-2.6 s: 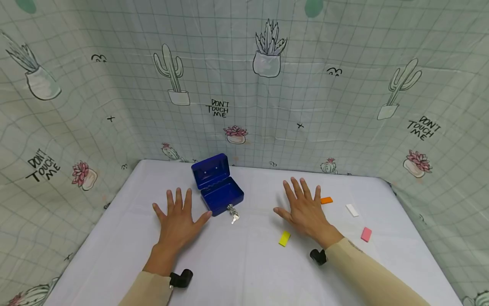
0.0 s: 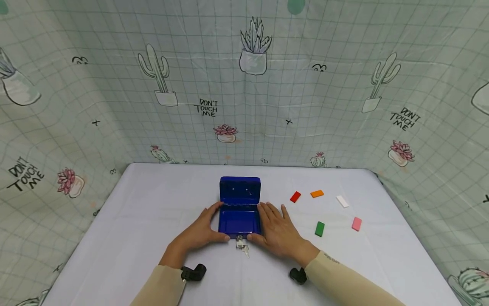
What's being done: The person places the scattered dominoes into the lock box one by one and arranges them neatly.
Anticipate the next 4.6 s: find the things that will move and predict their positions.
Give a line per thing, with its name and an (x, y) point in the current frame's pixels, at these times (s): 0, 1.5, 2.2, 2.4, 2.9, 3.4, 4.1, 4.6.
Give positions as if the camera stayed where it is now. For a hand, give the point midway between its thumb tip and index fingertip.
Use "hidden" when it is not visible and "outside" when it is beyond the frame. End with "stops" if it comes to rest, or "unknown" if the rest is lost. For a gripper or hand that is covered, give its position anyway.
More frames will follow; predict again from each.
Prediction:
yellow domino: (278, 233) (278, 233) (280, 230) (280, 230) (278, 222) (259, 216) (235, 214) (225, 217)
right hand: (255, 219) (281, 231) (282, 231) (282, 230) (279, 221) (261, 215) (238, 214) (228, 216)

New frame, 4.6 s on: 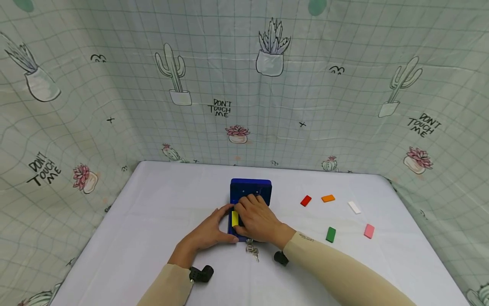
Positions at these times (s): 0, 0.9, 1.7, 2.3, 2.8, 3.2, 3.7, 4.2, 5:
right hand: (238, 217) (236, 218) (236, 218) (255, 215) (268, 212) (276, 211) (293, 212) (312, 217) (328, 226)

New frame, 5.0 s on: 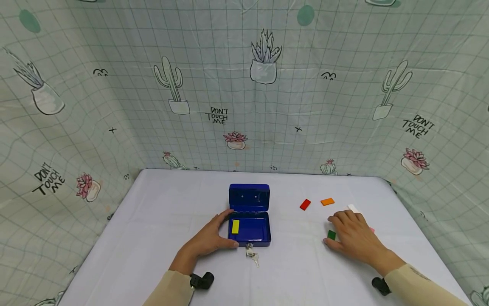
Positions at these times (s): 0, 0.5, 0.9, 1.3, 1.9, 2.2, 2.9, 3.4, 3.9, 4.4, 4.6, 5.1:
green domino: (331, 235) (331, 235) (330, 238) (331, 238) (328, 233) (321, 228) (291, 220) (265, 218) (246, 220) (243, 223) (241, 225) (239, 226)
right hand: (327, 229) (329, 233) (330, 236) (332, 237) (329, 231) (324, 226) (295, 219) (268, 217) (250, 220) (247, 223) (246, 225) (243, 226)

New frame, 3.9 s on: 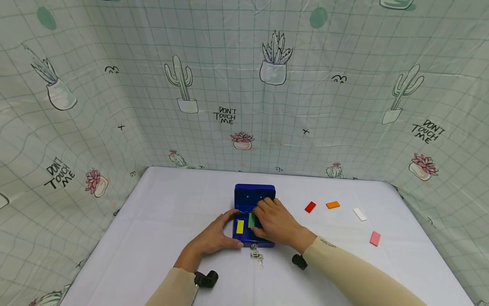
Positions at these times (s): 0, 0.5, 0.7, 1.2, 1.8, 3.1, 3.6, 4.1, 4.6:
green domino: (251, 221) (248, 224) (247, 225) stops
right hand: (255, 221) (252, 224) (250, 225) (248, 226) (246, 226) (256, 218) (294, 209) (313, 207) (313, 207)

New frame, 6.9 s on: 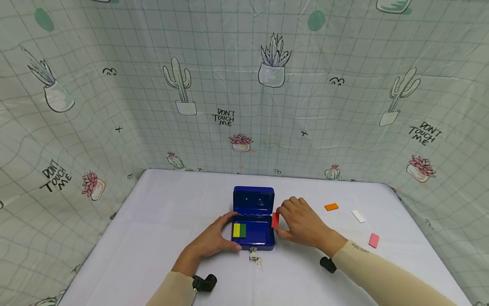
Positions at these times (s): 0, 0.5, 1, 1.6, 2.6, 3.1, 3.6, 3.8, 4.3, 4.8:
red domino: (275, 220) (256, 227) (251, 228) stops
right hand: (279, 219) (260, 226) (255, 227) (253, 229) (252, 228) (256, 222) (265, 220) (271, 218) (291, 213) (307, 206)

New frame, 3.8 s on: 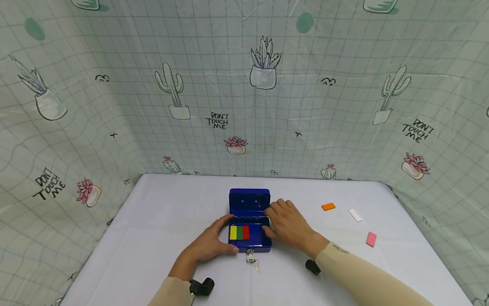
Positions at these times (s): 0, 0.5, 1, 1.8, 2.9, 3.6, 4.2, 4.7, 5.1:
orange domino: (329, 207) (329, 207) (329, 207) (329, 207) (329, 208) (327, 206) (317, 208) (302, 211) (291, 215)
right hand: (267, 219) (287, 214) (303, 207) (323, 205) (330, 208) (329, 207) (319, 207) (305, 211) (293, 214)

